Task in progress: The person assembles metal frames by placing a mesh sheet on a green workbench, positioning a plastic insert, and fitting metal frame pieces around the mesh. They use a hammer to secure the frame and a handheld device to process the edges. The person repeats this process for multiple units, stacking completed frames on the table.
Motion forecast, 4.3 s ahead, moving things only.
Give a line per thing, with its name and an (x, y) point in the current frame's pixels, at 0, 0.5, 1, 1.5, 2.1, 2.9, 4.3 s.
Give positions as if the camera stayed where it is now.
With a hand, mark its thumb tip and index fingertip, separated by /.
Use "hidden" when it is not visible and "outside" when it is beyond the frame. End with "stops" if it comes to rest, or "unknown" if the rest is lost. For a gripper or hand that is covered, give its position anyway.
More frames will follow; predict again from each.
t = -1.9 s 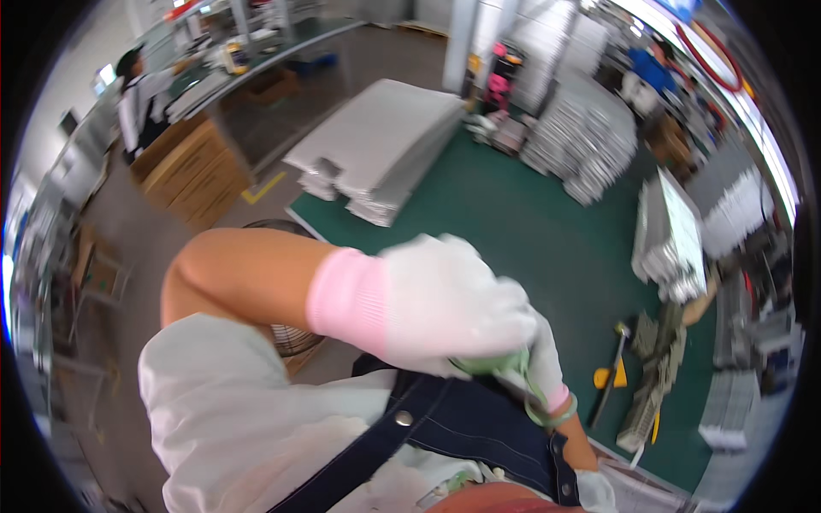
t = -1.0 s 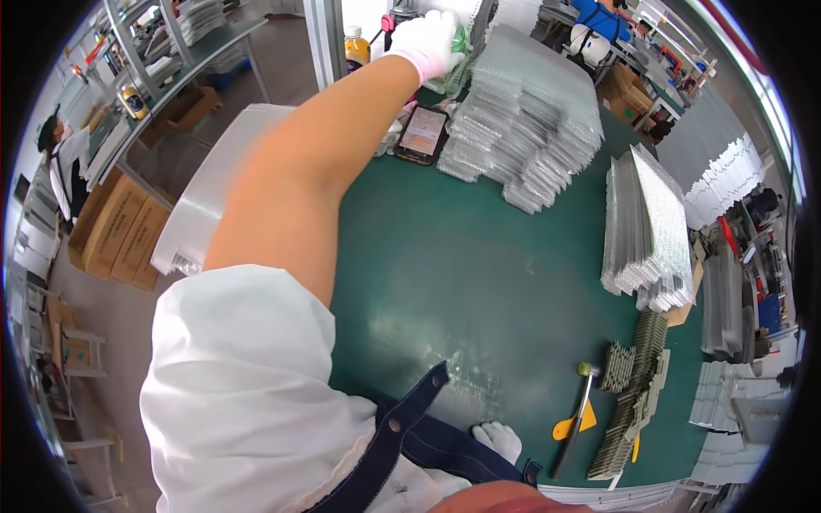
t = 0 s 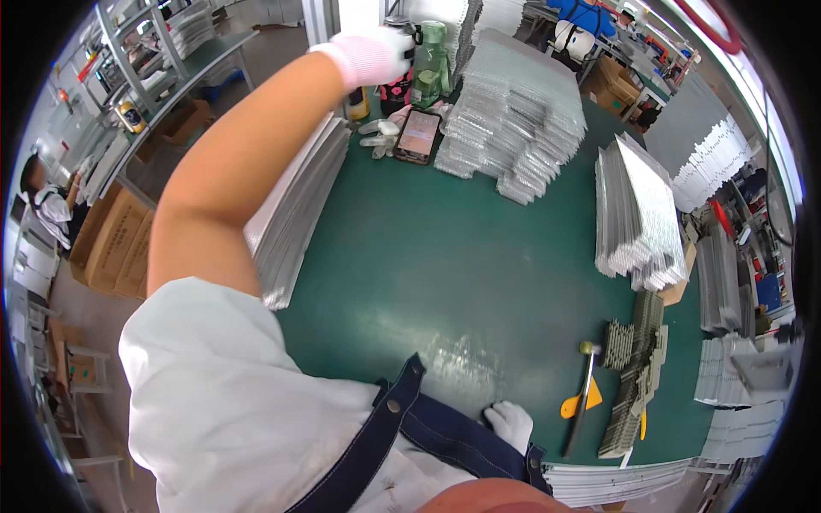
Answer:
notched metal mesh sheet: (285, 180) (251, 185) (234, 179) (461, 301) (473, 309) (464, 304) (464, 304)
left hand: (403, 63)/(403, 47) (202, 255)/(186, 234) (177, 210)/(164, 206) (421, 395)/(392, 355) (406, 388)/(405, 364) (395, 390)/(395, 379) (394, 389)/(400, 373)
right hand: (481, 424)/(488, 414) (479, 418)/(488, 407) (473, 424)/(483, 415) (486, 427)/(497, 417) (475, 429)/(495, 414) (494, 442)/(512, 425) (504, 443)/(518, 434)

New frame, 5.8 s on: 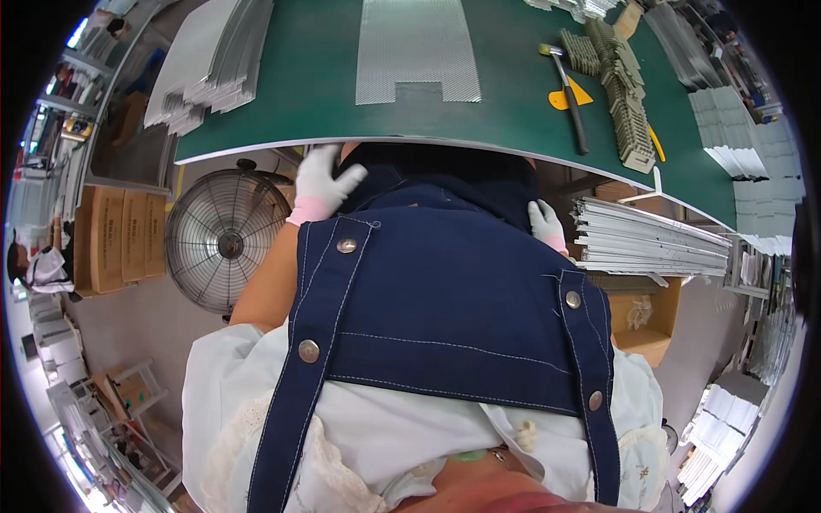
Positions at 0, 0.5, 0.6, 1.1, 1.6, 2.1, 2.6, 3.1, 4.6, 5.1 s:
notched metal mesh sheet: (414, 45) (414, 45) (414, 45) (414, 40) (438, 45) (437, 50) (437, 50) (437, 50) hidden hidden
notched coarse metal mesh sheet: outside outside outside outside outside outside outside hidden (438, 57) (436, 52)
left hand: (362, 171)/(343, 147) (295, 171)/(293, 173) (300, 185)/(293, 191) (390, 106)/(382, 73) (416, 113)/(409, 87) outside unknown
right hand: (532, 203)/(539, 201) (541, 195)/(545, 193) (541, 199)/(548, 196) (472, 130)/(477, 97) (469, 130)/(473, 104) outside outside unknown

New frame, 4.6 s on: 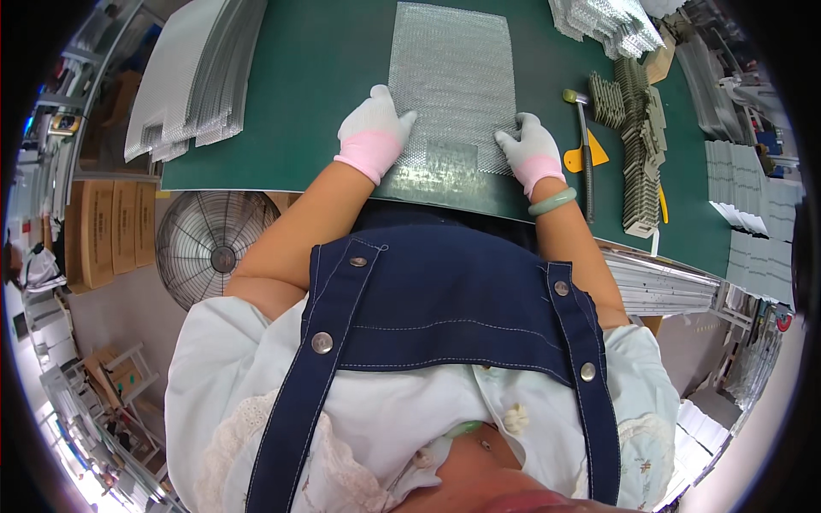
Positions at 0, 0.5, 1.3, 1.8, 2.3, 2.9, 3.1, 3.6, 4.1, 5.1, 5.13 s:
notched shiny metal mesh sheet: hidden hidden outside outside (479, 85) (452, 94) (450, 90) (451, 89) (456, 96) (458, 109) (458, 109)
left hand: (414, 117)/(378, 99) (407, 120)/(407, 85) (410, 149)/(404, 95) (506, 114)/(483, 27) (431, 87)/(393, 60) (421, 110)/(379, 87) (418, 112)/(378, 89) (409, 102)/(373, 95) (431, 183)/(421, 155) (418, 192)/(412, 186) (418, 191)/(413, 184)
right hand: (500, 134)/(521, 117) (490, 152)/(498, 116) outside (583, 73)/(632, 43) (543, 112)/(570, 90) (490, 126)/(523, 107) (487, 128)/(521, 107) (487, 130)/(521, 116) (452, 200)/(484, 154) (659, 100)/(670, 101) (660, 104)/(667, 102)

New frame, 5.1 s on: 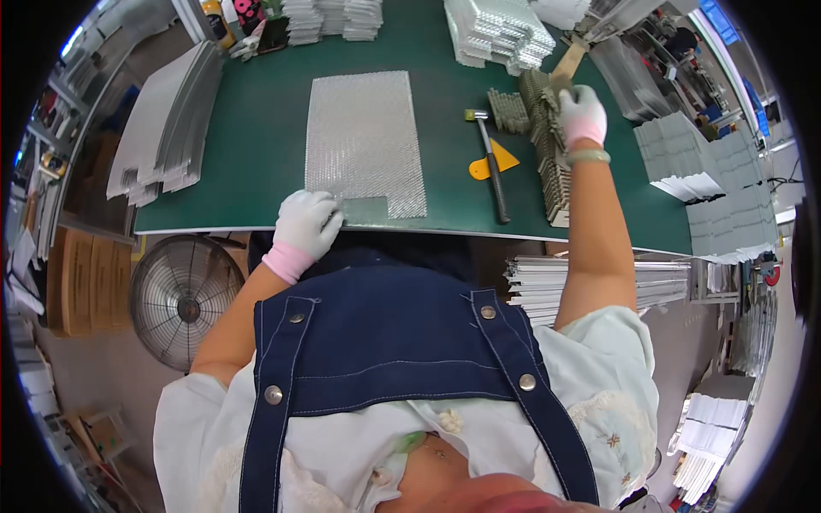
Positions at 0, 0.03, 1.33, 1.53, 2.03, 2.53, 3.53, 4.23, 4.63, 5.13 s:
notched shiny metal mesh sheet: (364, 141) (364, 141) (359, 168) (360, 168) (358, 170) (358, 169) (356, 168) (366, 166) (370, 158) (375, 183)
gray-green plastic insert: (562, 87) (560, 84) (368, 244) (369, 249) (368, 243) (368, 246) (365, 239) (368, 228) (373, 219) (384, 240)
left hand: (338, 218)/(332, 214) (338, 217)/(334, 212) (336, 222)/(348, 224) (335, 223)/(345, 224) (333, 224)/(346, 223) (332, 223)/(343, 225) (342, 236)/(348, 240) (356, 187)/(363, 154) (372, 193)/(386, 166) (377, 210)/(393, 185)
right hand: (558, 94)/(571, 92) (555, 95)/(566, 92) (376, 244)/(369, 244) (374, 246)/(368, 245) (373, 240)/(367, 241) (373, 245)/(367, 244) (400, 225)/(394, 224) (368, 235)/(358, 250) (377, 217)/(363, 233) (385, 237)/(373, 251)

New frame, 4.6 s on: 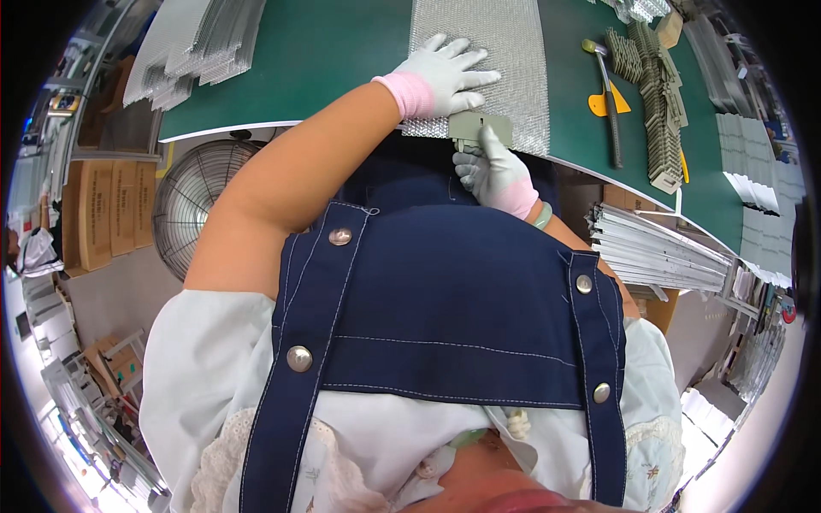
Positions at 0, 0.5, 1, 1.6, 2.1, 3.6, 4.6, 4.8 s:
notched shiny metal mesh sheet: (478, 62) (484, 89) (482, 73) (485, 58) (492, 58) stops
gray-green plastic insert: (480, 130) (488, 156) (490, 146) (488, 132) (494, 125) stops
bendable metal frame strip: hidden hidden hidden hidden (666, 260) (658, 262) (588, 176) (555, 199)
left hand: (477, 101)/(495, 74) (483, 121)/(502, 96) (464, 75)/(442, 27) (434, 6)/(428, 11) (462, 61)/(460, 24) (484, 74)/(481, 48) (425, 29)/(452, 8) (442, 51)/(455, 27)
right hand: (486, 128)/(463, 144) (492, 153)/(470, 167) (517, 162)/(516, 179) (528, 71)/(548, 66) (644, 236)/(652, 244) (614, 247)/(599, 240) (652, 220)/(648, 208) (667, 238)/(664, 222)

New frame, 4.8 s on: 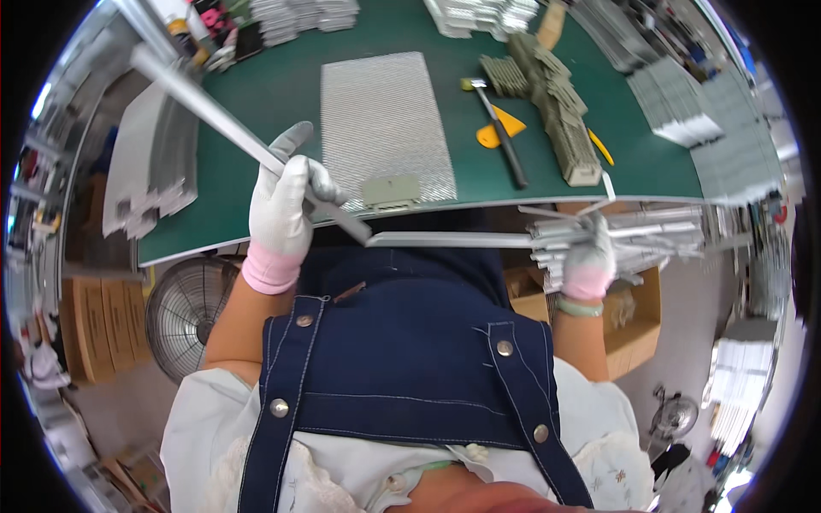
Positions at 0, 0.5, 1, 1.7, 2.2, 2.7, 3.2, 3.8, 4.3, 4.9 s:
notched shiny metal mesh sheet: (384, 131) (384, 131) (384, 131) (367, 167) (367, 167) (367, 165) (369, 168) (376, 162) (373, 166) (378, 180)
gray-green plastic insert: (390, 191) (390, 191) (390, 191) (382, 228) stops
bendable metal frame strip: (449, 240) (398, 249) (406, 273) (392, 281) (391, 279) (383, 273) (380, 272) (378, 268) (380, 261) (384, 254)
left hand: (297, 162)/(312, 132) (320, 181)/(310, 169) (341, 232)/(327, 253) (326, 252)/(334, 253) (330, 244)/(334, 240) (321, 235)/(326, 230) (317, 231)/(322, 223) (317, 233)/(325, 228) (317, 230)/(323, 224) (324, 224)/(328, 222)
right hand: (596, 222)/(589, 208) (456, 196)/(460, 155) (456, 208)/(468, 189) (450, 222)/(447, 227) (444, 218)/(440, 218) (436, 213)/(430, 209) (431, 213)/(424, 207) (431, 218)/(427, 209) (430, 217)/(428, 208) (434, 210)/(429, 208)

